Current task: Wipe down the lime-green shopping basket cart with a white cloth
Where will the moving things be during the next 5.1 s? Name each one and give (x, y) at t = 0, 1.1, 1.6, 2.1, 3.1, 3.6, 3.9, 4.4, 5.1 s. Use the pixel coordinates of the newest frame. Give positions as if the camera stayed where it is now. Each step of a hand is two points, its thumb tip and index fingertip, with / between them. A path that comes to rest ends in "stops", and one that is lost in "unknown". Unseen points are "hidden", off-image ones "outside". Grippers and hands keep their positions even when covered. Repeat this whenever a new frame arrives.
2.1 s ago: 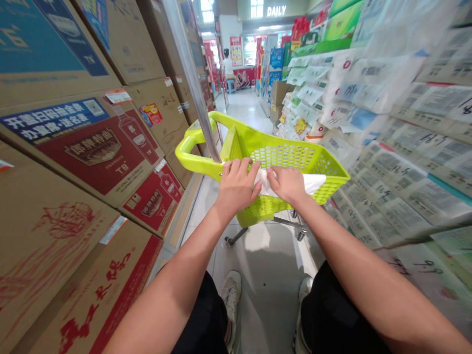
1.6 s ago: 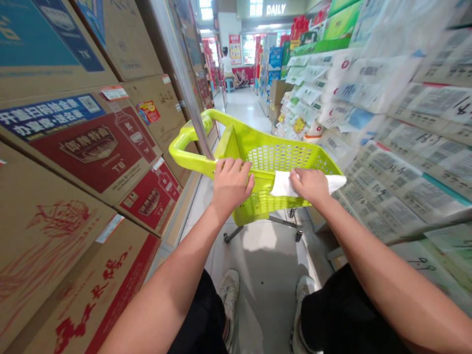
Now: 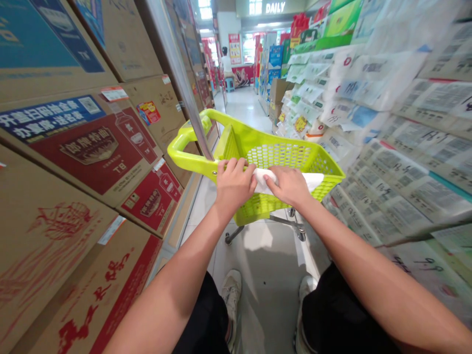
white cloth: (286, 182) (292, 183) (291, 182) (288, 183) (286, 182) (312, 183) (285, 181) (312, 181) (279, 180)
left hand: (255, 176)/(256, 170) (255, 177)/(256, 169) (259, 176)/(258, 166) (256, 178)/(256, 171) (249, 174)/(252, 164) (218, 159)/(213, 150) (221, 159)/(215, 150) stops
right hand: (265, 176)/(271, 175) (281, 174)/(286, 179) (277, 180)/(278, 173) (263, 175)/(266, 172) (264, 178)/(267, 175) (296, 172)/(299, 178) (264, 177)/(267, 170) (297, 172)/(298, 176) (258, 178)/(258, 165)

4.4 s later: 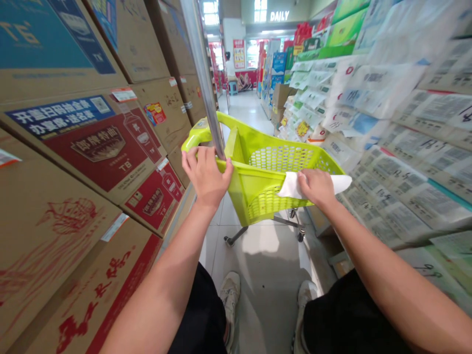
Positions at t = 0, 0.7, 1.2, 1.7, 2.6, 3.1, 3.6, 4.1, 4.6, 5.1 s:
lime-green shopping basket cart: (264, 171) (266, 168) (268, 170) (269, 168) (275, 169) (271, 169) (275, 170) (272, 170) (274, 171) (276, 171)
white cloth: (313, 185) (281, 183) (307, 183) (277, 181) (288, 184) (288, 184) (302, 187) (282, 185) (303, 187) (290, 185)
left hand: (228, 161)/(221, 154) (229, 161)/(221, 153) (233, 162)/(225, 154) (236, 163)/(228, 155) (241, 165)/(234, 158) (233, 162)/(226, 153) (234, 163)/(228, 155) (233, 164)/(227, 158) (235, 162)/(229, 156) (240, 163)/(235, 157)
right hand: (298, 175)/(300, 179) (261, 180)/(260, 167) (287, 176)/(287, 174) (251, 176)/(254, 168) (264, 181)/(273, 175) (267, 181)/(273, 176) (277, 183)/(284, 180) (254, 180)/(262, 175) (280, 182)/(288, 182) (259, 178)/(271, 177)

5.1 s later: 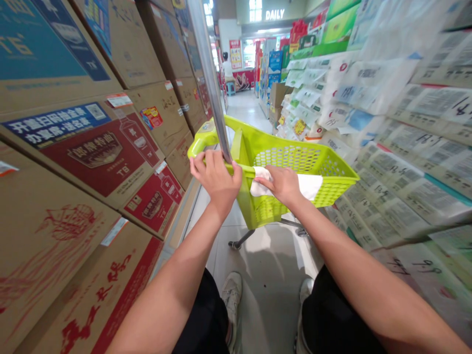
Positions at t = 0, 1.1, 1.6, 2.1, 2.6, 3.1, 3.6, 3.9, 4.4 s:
lime-green shopping basket cart: (270, 171) (271, 170) (270, 169) (272, 169) (269, 168) (263, 171) (275, 171) (275, 169) (280, 168)
white cloth: (285, 185) (286, 183) (285, 182) (299, 183) (281, 182) (313, 188) (279, 183) (291, 183) (317, 185)
left hand: (234, 165)/(229, 158) (236, 164)/(229, 158) (235, 164)/(227, 159) (237, 163)/(230, 160) (232, 164)/(226, 160) (217, 162)/(213, 157) (248, 168)/(241, 165) (241, 160)/(234, 156) (254, 165)/(248, 159)
right hand: (254, 179)/(267, 177) (264, 179)/(280, 177) (265, 179)/(280, 178) (277, 181)/(283, 173) (259, 178)/(271, 177) (307, 177)/(310, 182) (266, 175)/(270, 176) (282, 174)/(285, 177) (305, 169)/(306, 178)

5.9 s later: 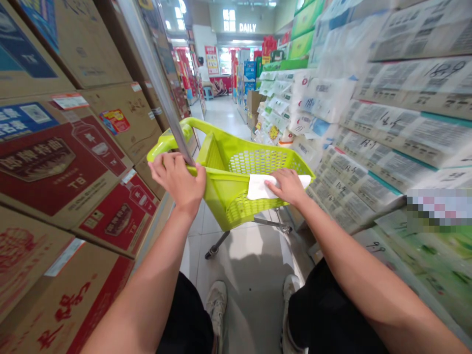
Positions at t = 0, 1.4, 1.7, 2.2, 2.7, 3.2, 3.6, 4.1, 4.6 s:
white cloth: (274, 186) (267, 188) (281, 187) (256, 188) (274, 188) (254, 190) (276, 191) (250, 189) (282, 188)
right hand: (264, 183)/(267, 179) (244, 187)/(256, 182) (258, 186)/(269, 182) (232, 186)/(244, 182) (250, 187)/(260, 184) (231, 188)/(241, 185) (252, 189)/(263, 186) (225, 188)/(236, 185) (258, 186)/(269, 185)

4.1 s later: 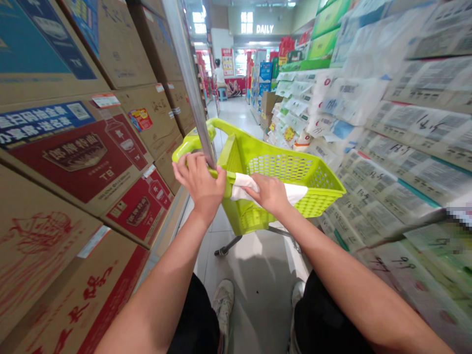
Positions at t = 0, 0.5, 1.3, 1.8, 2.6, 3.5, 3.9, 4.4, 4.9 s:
white cloth: (267, 190) (299, 190) (300, 191) (268, 188) (287, 193) (281, 190) (257, 190) (287, 194) (255, 195)
left hand: (219, 170)/(214, 165) (220, 167)/(215, 161) (220, 165)/(215, 163) (227, 169)/(221, 165) (220, 167)/(215, 163) (224, 167)/(220, 161) (223, 168)/(218, 163) (205, 166)/(201, 162) (210, 171)/(205, 168)
right hand: (242, 188)/(253, 185) (275, 188)/(285, 187) (277, 187)/(283, 182) (247, 186)/(252, 178) (291, 181)/(288, 183) (282, 175)/(285, 182) (261, 177)/(263, 183) (288, 180)/(291, 188) (254, 181)/(253, 178)

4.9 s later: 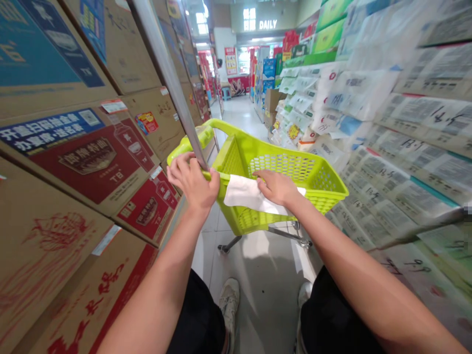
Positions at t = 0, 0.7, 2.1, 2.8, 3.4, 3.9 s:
lime-green shopping basket cart: (258, 175) (249, 176) (248, 176) (256, 175) (252, 172) (258, 175)
white cloth: (258, 195) (274, 193) (281, 191) (268, 190) (299, 192) (265, 188)
left hand: (212, 171)/(207, 169) (204, 170)/(198, 167) (205, 168)/(200, 163) (223, 174)/(218, 170) (208, 161)/(204, 157) (221, 170)/(215, 167)
right hand: (257, 180)/(256, 177) (270, 178)/(273, 184) (266, 185)/(278, 185) (250, 182)/(262, 186) (287, 183)/(298, 186) (250, 181)/(259, 183)

